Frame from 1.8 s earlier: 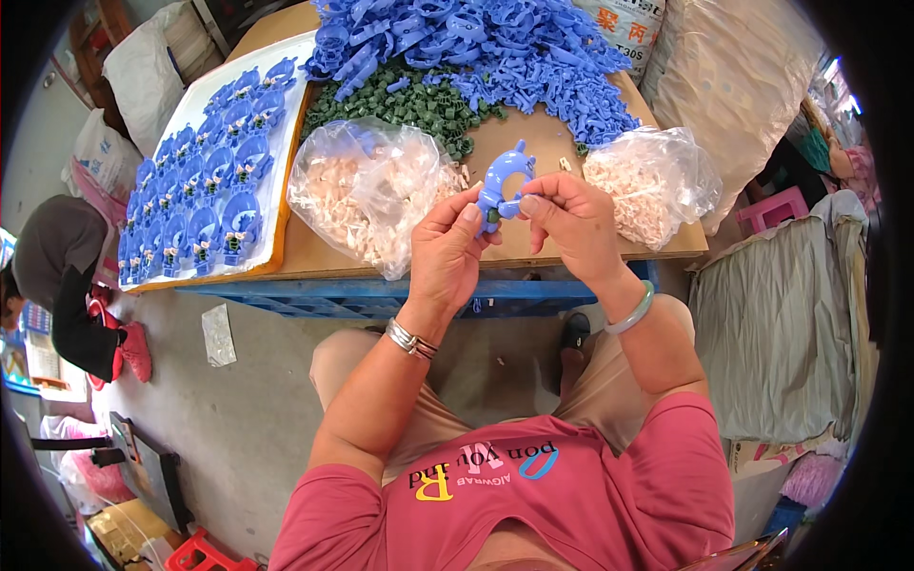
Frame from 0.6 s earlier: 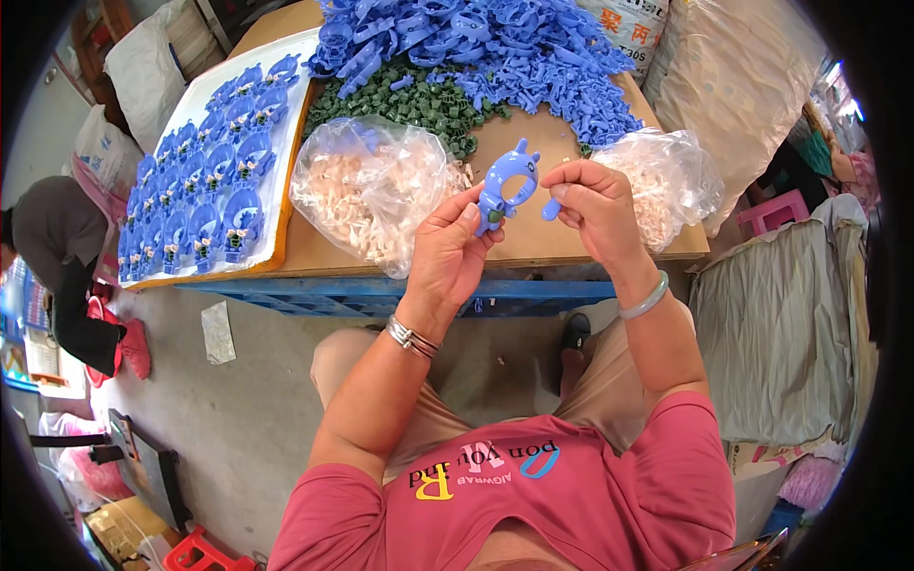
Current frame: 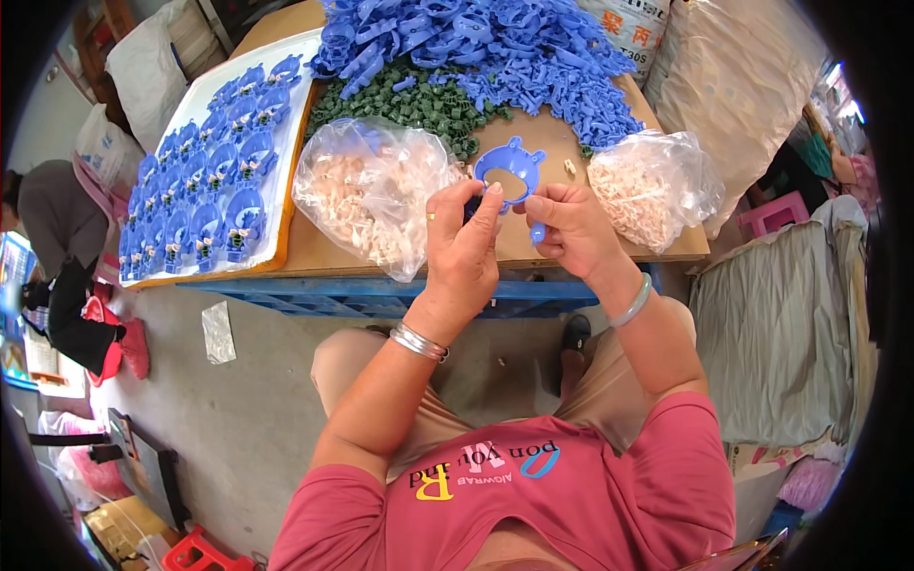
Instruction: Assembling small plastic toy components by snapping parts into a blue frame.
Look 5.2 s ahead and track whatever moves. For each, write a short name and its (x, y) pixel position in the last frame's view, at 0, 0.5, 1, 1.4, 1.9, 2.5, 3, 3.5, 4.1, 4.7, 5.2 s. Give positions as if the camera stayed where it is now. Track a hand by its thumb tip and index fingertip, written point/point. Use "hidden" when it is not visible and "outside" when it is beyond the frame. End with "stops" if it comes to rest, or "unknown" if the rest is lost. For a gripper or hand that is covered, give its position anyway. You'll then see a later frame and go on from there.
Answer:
blue bear-shaped ring frame with green insert: (506, 174) (516, 175) (501, 183) (508, 198) (509, 203) (511, 203) (515, 210) (512, 211) (515, 226) (512, 210) (512, 208)
small blue plastic tab: (538, 233) (547, 222) (546, 212) (512, 225) (514, 224) (518, 226) (520, 231) (516, 225) (517, 239) (514, 233) (516, 229)
left hand: (488, 223)/(502, 189) (495, 227)/(508, 190) (471, 203)/(481, 186) (472, 207)/(486, 196) (483, 211)/(495, 200) (486, 218)/(495, 203) (489, 226)/(499, 211) (485, 218)/(495, 201) (490, 227)/(502, 216) (478, 217)/(492, 210) (478, 212)/(492, 206)
right hand: (532, 195)/(528, 209) (544, 187)/(537, 206) (558, 183)/(546, 188) (532, 223)/(525, 212) (529, 222)/(524, 208) (532, 225)/(531, 212) (535, 229)/(534, 216) (529, 223)/(519, 191) (528, 242)/(520, 202) (549, 190)/(546, 148) (545, 202)/(536, 168)

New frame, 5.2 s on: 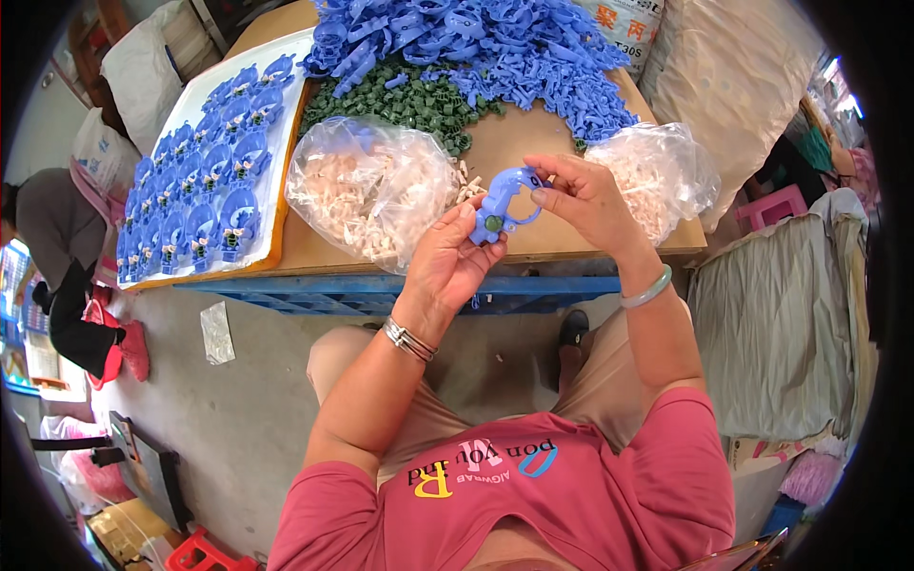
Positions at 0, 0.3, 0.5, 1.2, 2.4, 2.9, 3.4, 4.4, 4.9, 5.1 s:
blue bear-shaped ring frame with green insert: (504, 203) (501, 203) (496, 205) (506, 201) (492, 183) (488, 179) (485, 177) (492, 179) stops
curved blue plastic arm piece: hidden hidden hidden hidden hidden (517, 183) (516, 182) (517, 188) (519, 199) (522, 203)
left hand: (471, 208)/(484, 201) (467, 207)/(485, 199) (466, 205)/(481, 200) (484, 215)/(499, 199) (462, 202)/(475, 190) (463, 200)/(478, 187) stops
right hand: (537, 196)/(528, 162) (535, 197)/(524, 162) (530, 201)/(517, 171) (528, 210)/(523, 196) (585, 103)/(589, 100) (530, 194)/(521, 191) (525, 193)/(515, 190) (520, 203)/(517, 177) (531, 197)/(528, 175) (534, 197)/(533, 181)

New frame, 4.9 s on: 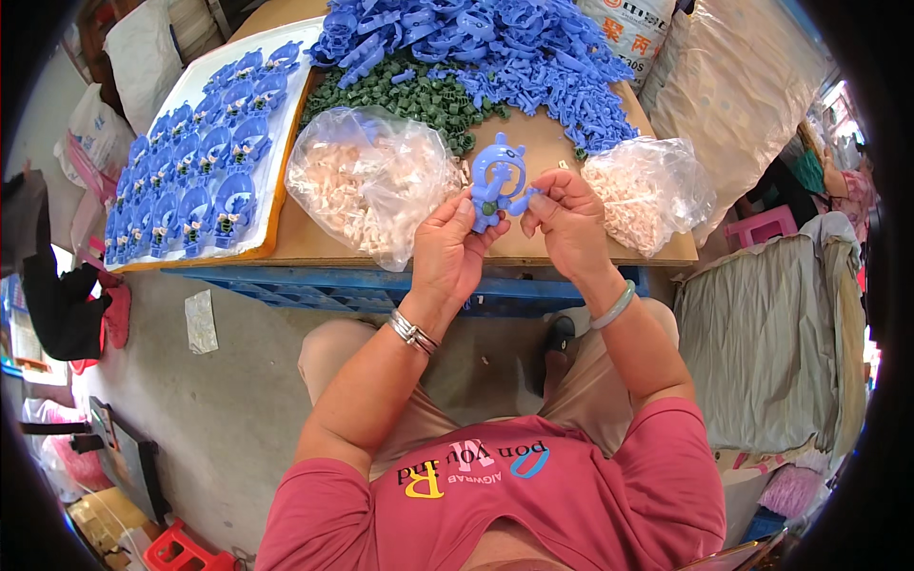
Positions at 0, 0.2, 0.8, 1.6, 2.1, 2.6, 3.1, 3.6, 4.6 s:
blue bear-shaped ring frame with green insert: (496, 180) (496, 180) (499, 186) (498, 186) (504, 189) (498, 195) (499, 188) (507, 191) (315, 122)
curved blue plastic arm piece: (521, 203) (525, 207) (525, 207) (524, 202) (524, 203) (515, 206) (521, 190) (526, 199) (332, 107)
left hand: (467, 200)/(481, 186) (467, 199)/(481, 184) (474, 203)/(484, 188) (475, 205)/(484, 188) (481, 209)/(490, 192) (475, 213)/(484, 199) (481, 209)/(490, 190) (490, 217)/(496, 195) (276, 154)/(290, 135)
right hand: (533, 202)/(532, 180) (537, 202)/(537, 186) (529, 210)/(531, 187) (530, 211)/(533, 189) (531, 215)/(533, 194) (520, 217)/(521, 197) (520, 199)/(510, 170) (524, 210)/(509, 184) (538, 204)/(527, 194)

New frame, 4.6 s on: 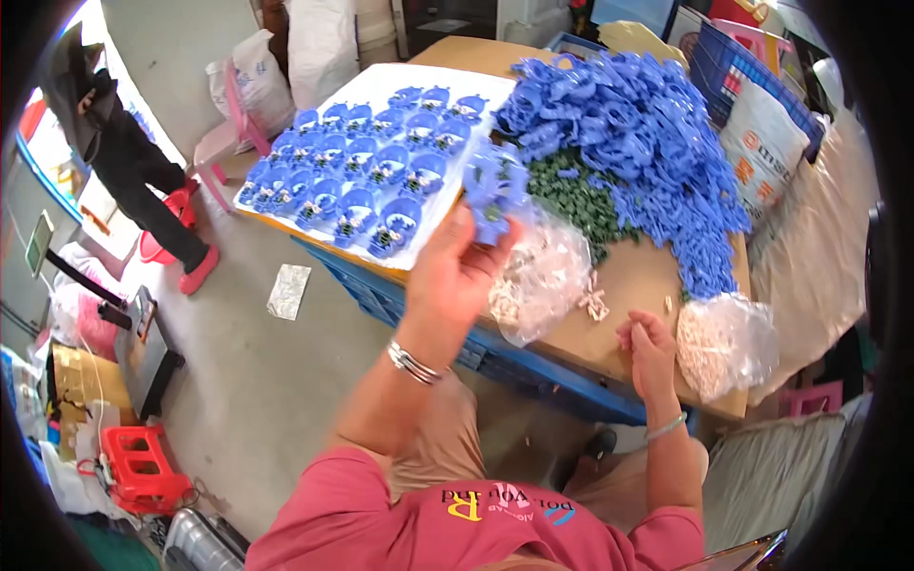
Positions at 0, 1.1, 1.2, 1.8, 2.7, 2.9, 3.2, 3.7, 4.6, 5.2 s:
blue bear-shaped ring frame with green insert: (494, 193) (376, 94) (377, 94) (381, 91) (406, 99) stops
left hand: (461, 209)/(474, 196) (375, 99)/(370, 98) (377, 100)/(372, 98) (376, 74)/(372, 76) (610, 495)/(612, 495) (614, 486)/(618, 483) (598, 454)/(599, 447) (601, 450)/(605, 443) (611, 438)/(614, 429) (621, 413)/(625, 407)
right hand: (635, 325)/(629, 313) (645, 356)/(645, 345) (645, 357)/(645, 345) (639, 353)/(643, 338) (627, 321)/(628, 304) (639, 329)/(641, 312) (624, 316)/(623, 299) (639, 249)/(637, 243) (612, 217)/(607, 200) (623, 212)/(618, 201)

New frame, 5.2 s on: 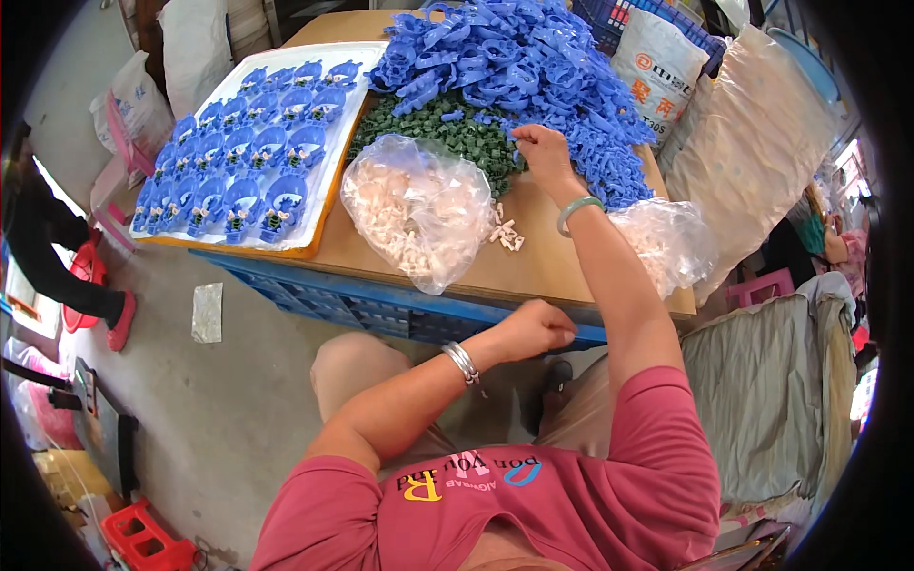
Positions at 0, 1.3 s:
small dark green plastic piece: (517, 154) (503, 255)
left hand: (570, 339)/(572, 333) (493, 247)/(509, 246)
right hand: (520, 143)/(514, 134) (513, 208)/(506, 193)

